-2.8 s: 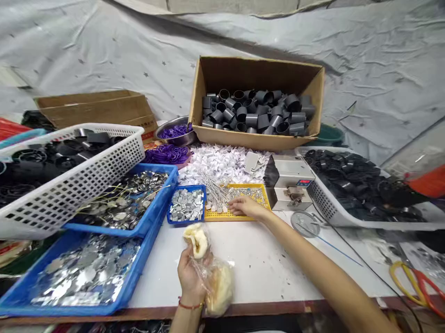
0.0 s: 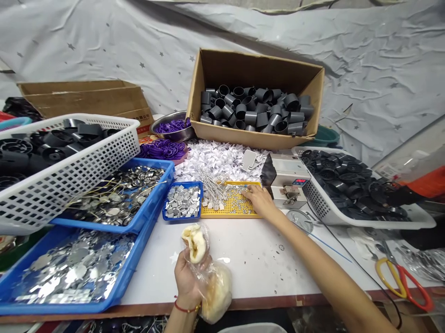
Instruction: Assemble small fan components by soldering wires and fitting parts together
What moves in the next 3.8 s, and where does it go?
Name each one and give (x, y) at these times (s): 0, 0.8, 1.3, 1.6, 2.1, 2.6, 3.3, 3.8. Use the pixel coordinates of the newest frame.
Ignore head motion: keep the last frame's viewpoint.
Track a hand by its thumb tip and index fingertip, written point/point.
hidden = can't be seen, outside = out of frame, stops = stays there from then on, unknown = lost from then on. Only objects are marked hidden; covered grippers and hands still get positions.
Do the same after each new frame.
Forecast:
right hand: (252, 196)/(242, 193) (255, 204)/(249, 207) (255, 194)/(243, 190) (252, 197)/(243, 197) (252, 195)/(244, 194) (258, 202)/(253, 203) (261, 207)/(252, 211) (251, 209)/(249, 212)

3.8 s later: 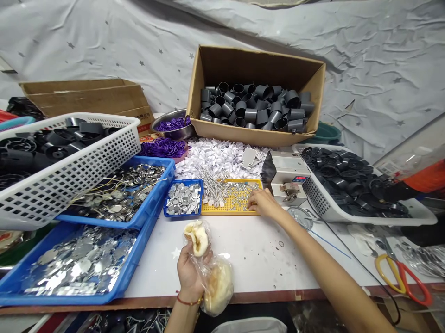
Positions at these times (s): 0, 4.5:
clear plastic bag of buns: (210, 268) outside
left hand: (194, 242)/(197, 241) (265, 309)/(267, 291)

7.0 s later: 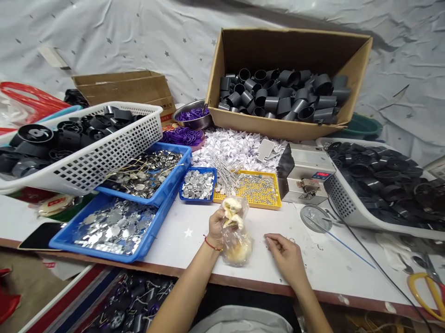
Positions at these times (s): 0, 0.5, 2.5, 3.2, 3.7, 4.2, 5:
clear plastic bag of buns: (236, 233) (233, 229) (231, 226) stops
left hand: (227, 213)/(229, 211) (223, 210)/(226, 211) (219, 208)/(223, 208) (219, 208)/(223, 208) unknown
right hand: (268, 239)/(264, 239) (265, 201)/(262, 200) (257, 199)/(254, 200) (251, 197)/(251, 199) (256, 186)/(256, 189) (252, 199)/(254, 201) (252, 189)/(248, 192)

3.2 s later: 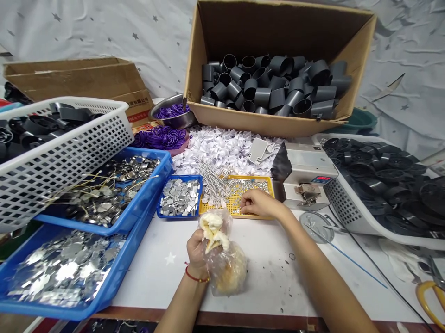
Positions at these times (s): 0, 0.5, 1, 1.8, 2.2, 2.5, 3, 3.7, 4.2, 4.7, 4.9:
right hand: (245, 209)/(245, 212) (250, 196)/(250, 199) (246, 211)/(249, 214) (246, 199)/(241, 203) (248, 200)/(241, 204) (248, 200)/(241, 204) (248, 199)/(244, 203) (255, 198)/(258, 202) (248, 203)/(246, 205) (249, 201)/(249, 205) (259, 198)/(259, 202)

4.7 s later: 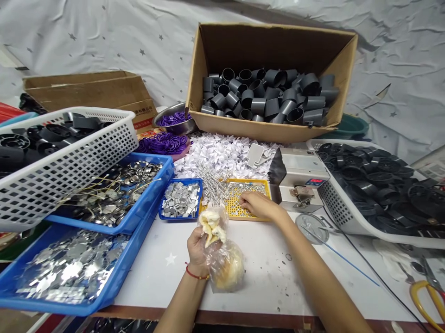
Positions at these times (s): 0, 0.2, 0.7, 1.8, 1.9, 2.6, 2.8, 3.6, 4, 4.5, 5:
right hand: (247, 203)/(247, 208) (257, 200)/(256, 204) (261, 205)/(259, 208) (240, 195)/(240, 198) (238, 195)/(237, 198) (264, 192)/(259, 196) (254, 197)/(249, 200) unknown

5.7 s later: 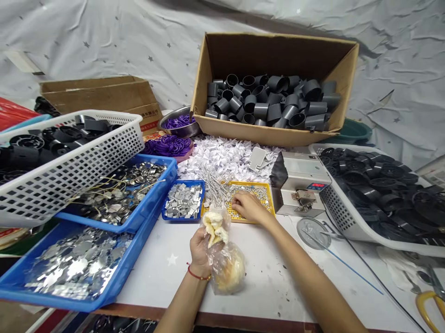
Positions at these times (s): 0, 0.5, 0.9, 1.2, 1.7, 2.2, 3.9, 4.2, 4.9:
right hand: (236, 204)/(236, 208) (233, 204)/(234, 210) (233, 203)/(232, 206) (234, 204)/(235, 210) (240, 199)/(241, 200) (254, 202)/(250, 203) (264, 190)/(259, 191) (260, 200)/(254, 203) (262, 205)/(259, 210)

